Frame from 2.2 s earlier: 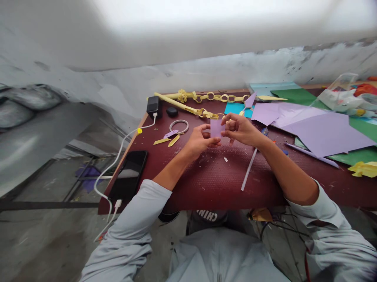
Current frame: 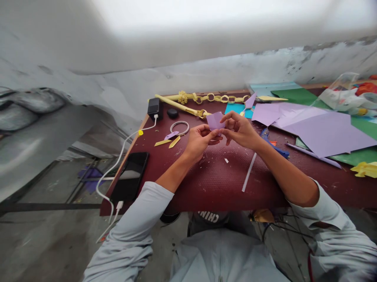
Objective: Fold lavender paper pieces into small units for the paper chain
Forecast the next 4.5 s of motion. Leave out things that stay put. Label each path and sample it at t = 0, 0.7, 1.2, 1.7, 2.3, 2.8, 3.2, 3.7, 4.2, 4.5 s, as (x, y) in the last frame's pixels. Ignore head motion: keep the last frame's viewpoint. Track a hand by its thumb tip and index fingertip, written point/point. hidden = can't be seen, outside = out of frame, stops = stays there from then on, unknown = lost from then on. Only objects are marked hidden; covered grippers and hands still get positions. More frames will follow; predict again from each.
small lavender paper piece: (215, 121) (214, 121) (214, 123) (214, 124) (216, 131) (219, 134) stops
left hand: (224, 129)/(217, 130) (221, 126)/(213, 133) (222, 129)/(218, 132) (223, 133)/(219, 132) (223, 135)/(218, 130) (220, 129)/(212, 129) (220, 127)/(210, 128) (220, 128)/(213, 126) stops
right hand: (219, 134)/(222, 123) (216, 135)/(221, 116) (216, 139)/(220, 118) (218, 134)/(223, 138) (218, 130)/(221, 124) (217, 128)/(220, 127) (216, 128)/(221, 126) (217, 128)/(221, 127) (221, 131)/(219, 133) (219, 132)/(217, 133)

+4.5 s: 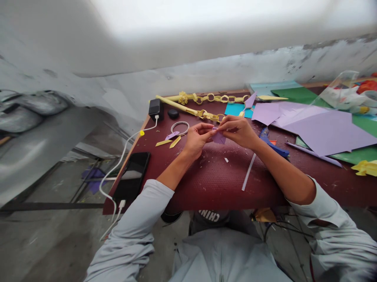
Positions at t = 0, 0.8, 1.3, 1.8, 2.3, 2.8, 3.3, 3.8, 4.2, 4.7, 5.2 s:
small lavender paper piece: (219, 136) (222, 141) (222, 144) (221, 144) (223, 144) (222, 145) (223, 144) (223, 145) (223, 146) (223, 148) (221, 149)
left hand: (220, 130)/(213, 128) (223, 135)/(218, 132) (223, 137)/(218, 135) (223, 136)/(219, 134) (223, 138)/(219, 134) (223, 137)/(220, 136) (224, 136)/(219, 139) (226, 140)/(219, 143) (226, 141)/(219, 144) stops
right hand: (218, 132)/(217, 133) (216, 132)/(220, 134) (219, 136)/(220, 138) (220, 137)/(221, 140) (220, 137)/(223, 142) (219, 141)/(225, 143) (218, 140)/(225, 142) (218, 141)/(224, 142) (219, 143)/(224, 143) (217, 141)/(222, 141) (219, 140)/(220, 140)

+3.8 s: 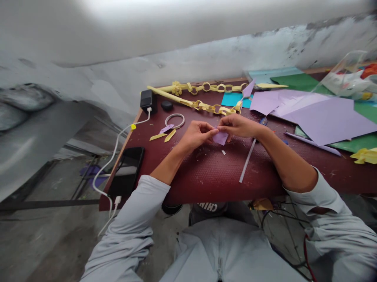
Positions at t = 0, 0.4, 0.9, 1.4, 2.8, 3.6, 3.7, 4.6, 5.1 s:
small lavender paper piece: (220, 137) (220, 138) (220, 140) (218, 141) (217, 138) (217, 136) (215, 135) (215, 121) (215, 123)
left hand: (223, 131)/(216, 135) (223, 132)/(216, 136) (223, 134)/(216, 136) (223, 135)/(216, 138) (222, 130)/(218, 134) (220, 128)/(215, 131) (218, 126)/(213, 129) (214, 120)/(210, 123) (215, 116)/(212, 123)
right hand: (215, 133)/(221, 133) (216, 134)/(221, 135) (214, 133)/(219, 132) (216, 132)/(217, 131) (216, 132)/(221, 133) (216, 133)/(225, 135) (215, 132)/(224, 134) (216, 123)/(220, 120) (216, 123)/(220, 121)

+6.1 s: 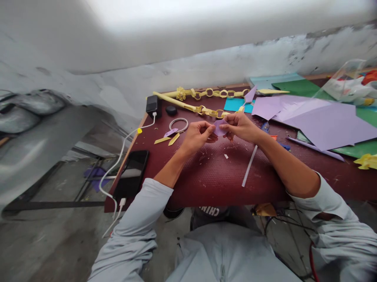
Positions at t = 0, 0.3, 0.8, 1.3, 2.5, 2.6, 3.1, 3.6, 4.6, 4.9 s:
left hand: (219, 123)/(215, 132) (219, 123)/(214, 133) (220, 123)/(217, 130) (223, 129)/(219, 129) (218, 124)/(212, 124) (217, 123)/(212, 124) (220, 124)/(216, 126) (221, 125)/(216, 131) stops
right hand: (217, 127)/(223, 129) (217, 128)/(223, 129) (217, 127)/(223, 130) (218, 128)/(223, 131) (221, 124)/(223, 123) (221, 122)/(223, 123) (219, 125)/(221, 122) (218, 126)/(220, 125) stops

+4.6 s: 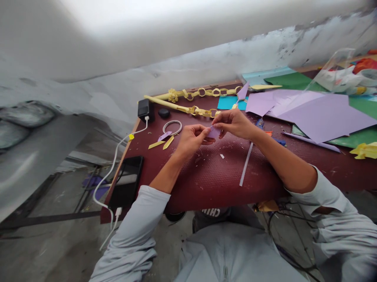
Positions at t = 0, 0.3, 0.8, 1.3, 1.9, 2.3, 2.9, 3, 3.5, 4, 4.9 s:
small lavender paper piece: (214, 132) (214, 133) (215, 132) (211, 128) (210, 124) (210, 124) (210, 124) (210, 124) (210, 126) (209, 125) (211, 128)
right hand: (212, 127)/(214, 126) (212, 127)/(214, 127) (212, 127)/(214, 126) (222, 117)/(222, 113) (211, 129)/(216, 128) (212, 128)/(217, 128) (211, 128)/(216, 121) (211, 128)/(216, 121) (213, 125)/(213, 124) (211, 128)/(212, 115) (212, 130)/(211, 124)

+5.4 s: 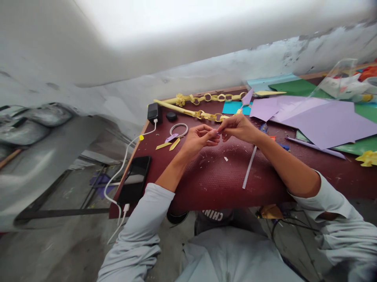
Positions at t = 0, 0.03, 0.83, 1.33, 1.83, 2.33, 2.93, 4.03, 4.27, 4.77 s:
right hand: (218, 134)/(218, 133) (218, 134)/(218, 133) (216, 137)/(225, 141) (223, 130)/(234, 131) (221, 126)/(228, 131) (217, 132)/(219, 130) (215, 132)/(221, 133) (214, 136)/(222, 139) stops

